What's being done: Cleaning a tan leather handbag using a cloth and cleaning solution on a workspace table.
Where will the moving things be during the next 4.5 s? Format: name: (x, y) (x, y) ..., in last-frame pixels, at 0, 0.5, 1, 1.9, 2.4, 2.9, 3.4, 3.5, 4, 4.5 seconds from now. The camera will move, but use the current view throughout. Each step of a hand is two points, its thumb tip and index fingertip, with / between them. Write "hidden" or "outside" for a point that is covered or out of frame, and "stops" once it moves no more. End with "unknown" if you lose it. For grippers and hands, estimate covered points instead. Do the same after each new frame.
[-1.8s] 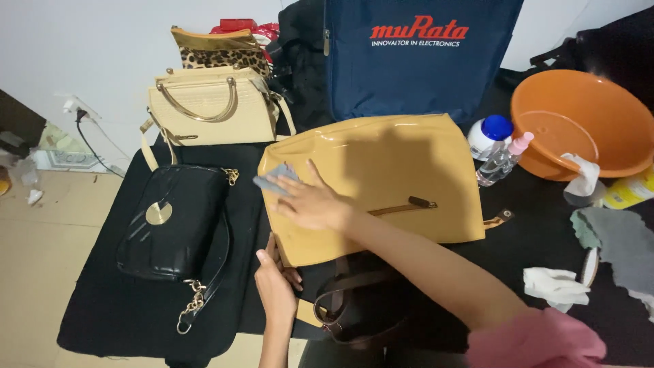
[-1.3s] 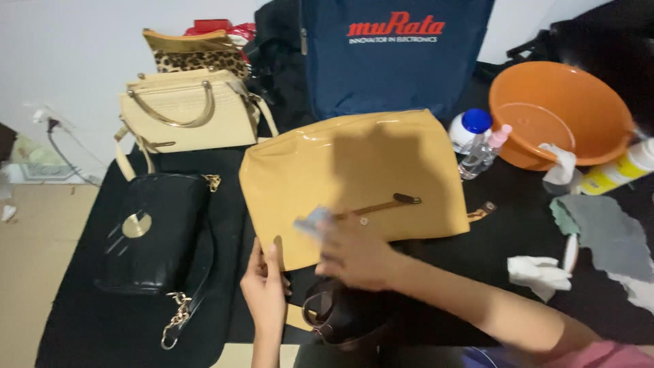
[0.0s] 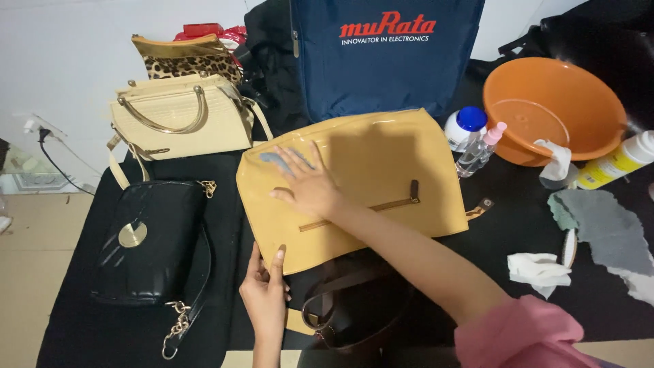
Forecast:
small gray cloth: (276, 159) (353, 111) (301, 189) (345, 228) (393, 223) (452, 210) (261, 210) (244, 221) (299, 199) (343, 181)
left hand: (280, 252)/(260, 237) (280, 252)/(259, 235) (260, 253)/(263, 241) (273, 266)/(274, 253) (274, 266)/(275, 253) (273, 266)/(274, 254) (264, 259)/(270, 263) (267, 267)/(274, 268) (269, 262)/(276, 251) (269, 263)/(274, 257)
right hand: (270, 193)/(269, 158) (320, 139)/(352, 101) (298, 194)/(289, 191) (338, 279)/(332, 232) (392, 261)/(381, 226) (450, 245)/(442, 216) (243, 260)/(263, 223) (232, 267)/(240, 223) (290, 243)/(296, 212) (333, 219)/(337, 178)

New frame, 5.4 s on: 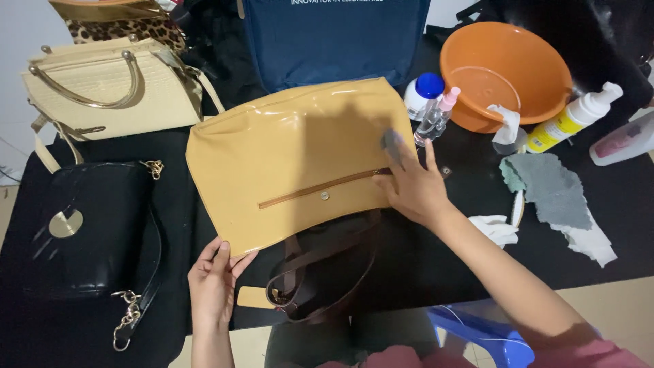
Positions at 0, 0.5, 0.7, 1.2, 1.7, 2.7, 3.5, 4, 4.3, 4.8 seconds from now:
small gray cloth: (392, 144) (415, 174) (381, 119) (211, 175) (319, 134) (341, 130) (207, 142) (293, 96) (249, 85) (266, 100)
left hand: (225, 244)/(229, 236) (233, 240)/(231, 233) (234, 241)/(233, 233) (232, 239)/(234, 235) (233, 240)/(231, 231) (182, 167)/(179, 167) (190, 143)/(198, 135) (196, 143)/(202, 133) stops
right hand: (376, 178)/(385, 148) (398, 211)/(406, 176) (337, 167)/(378, 108) (211, 211)/(230, 194) (313, 164)/(311, 127) (346, 112)/(344, 111) (214, 176)/(210, 151) (297, 132)/(294, 112) (224, 116)/(246, 94) (261, 140)/(270, 117)

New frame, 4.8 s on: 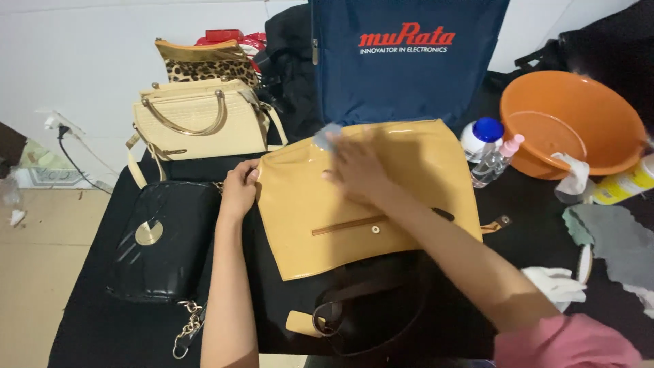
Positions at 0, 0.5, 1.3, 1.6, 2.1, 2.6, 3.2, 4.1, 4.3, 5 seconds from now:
small gray cloth: (327, 137) (429, 114) (452, 115) (406, 148) (370, 143) (421, 137) (371, 134) (282, 226) (275, 179) (302, 179)
left hand: (261, 172)/(265, 164) (260, 169)/(267, 162) (259, 169)/(266, 161) (260, 168)/(267, 162) (259, 170)/(265, 162) (257, 170)/(265, 165) (259, 171)/(267, 162) (251, 153)/(271, 164) (243, 151)/(271, 163) (279, 180)/(269, 166)
right hand: (319, 173)/(329, 152) (398, 145)/(422, 118) (401, 132)/(439, 119) (382, 184)/(402, 163) (338, 165)/(359, 144) (376, 159)/(405, 151) (325, 162)/(356, 137) (299, 252)/(296, 245) (271, 216)/(267, 185) (296, 217)/(297, 195)

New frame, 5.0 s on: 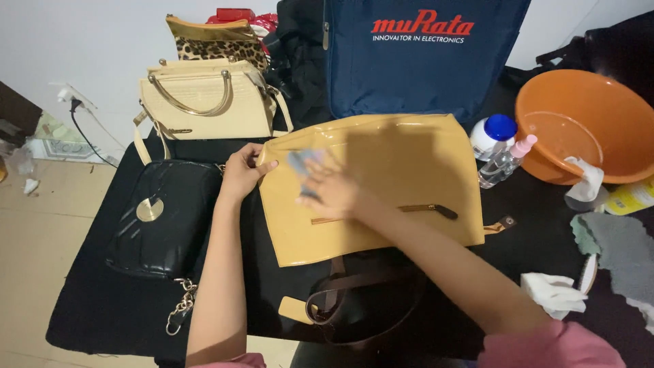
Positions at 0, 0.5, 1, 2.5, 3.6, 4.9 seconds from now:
small gray cloth: (304, 165) (331, 164) (435, 151) (575, 271) outside (635, 316)
gray cloth with zigzag edges: (623, 250) (623, 250) (623, 250) (623, 250) (623, 250) outside
left hand: (281, 165)/(271, 150) (275, 163)/(267, 150) (278, 165)/(270, 151) (283, 163)/(263, 141) (286, 255)/(266, 223) (573, 326)/(573, 264)
right hand: (295, 203)/(298, 181) (322, 191)/(328, 189) (414, 182)/(423, 159) (613, 285)/(604, 267) outside outside

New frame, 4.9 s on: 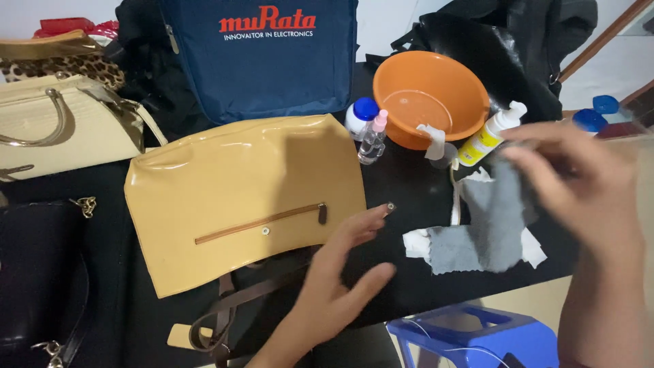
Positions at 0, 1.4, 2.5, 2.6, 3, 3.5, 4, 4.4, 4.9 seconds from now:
small gray cloth: (455, 249) (455, 249) (455, 249) (455, 249) (455, 249) (455, 249) (448, 240) (480, 239) (580, 190)
gray cloth with zigzag edges: (503, 213) (421, 218) (489, 207) (489, 208) (501, 210) (494, 195) (487, 196) stops
left hand: (389, 265)/(386, 213) (370, 250)/(378, 225) (245, 270)/(262, 245) (245, 269)/(261, 244) (223, 279)/(240, 251) (198, 283)/(215, 256) (135, 305)/(145, 274) (123, 308)/(139, 268) (124, 303)/(141, 272)
right hand: (509, 151)/(511, 138) (446, 204)/(466, 240) (473, 194)/(468, 179) (473, 194)/(469, 178) (506, 198)/(511, 197) (500, 168)/(504, 159) (445, 246)/(450, 251) (492, 248)/(487, 245) (572, 199)/(592, 173)

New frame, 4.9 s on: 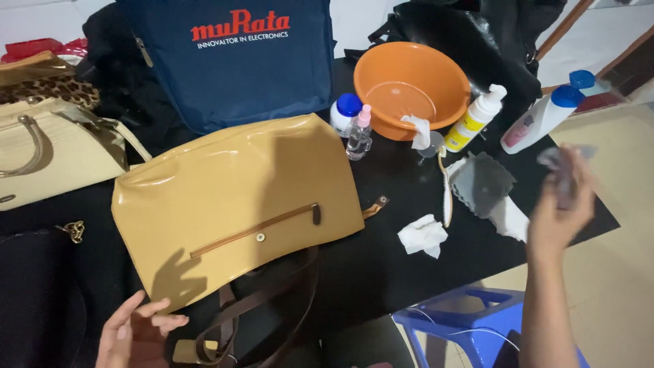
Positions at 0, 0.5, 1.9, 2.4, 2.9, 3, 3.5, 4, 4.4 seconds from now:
crumpled white tissue: (422, 236) (422, 236) (522, 193) (477, 200) stops
yellow and white foam pump bottle: (474, 120) (474, 120) (474, 120) (474, 120) (498, 117) (514, 124) (343, 214) (353, 194) (347, 188)
left hand: (123, 331)/(137, 297) (117, 334)/(130, 300) (138, 295)/(132, 280) (139, 294)/(130, 279) (132, 296)/(120, 278) (125, 287)/(114, 271) (123, 208)/(101, 203) (115, 214)/(104, 208) (112, 217)/(101, 209)
right hand: (558, 177)/(575, 150) (425, 245)/(420, 227) (528, 189)/(529, 192) (501, 153)/(504, 149) (488, 117)/(500, 111) (526, 123)/(529, 134) (325, 231)/(322, 183) (338, 201)/(317, 166) (329, 193)/(308, 162)

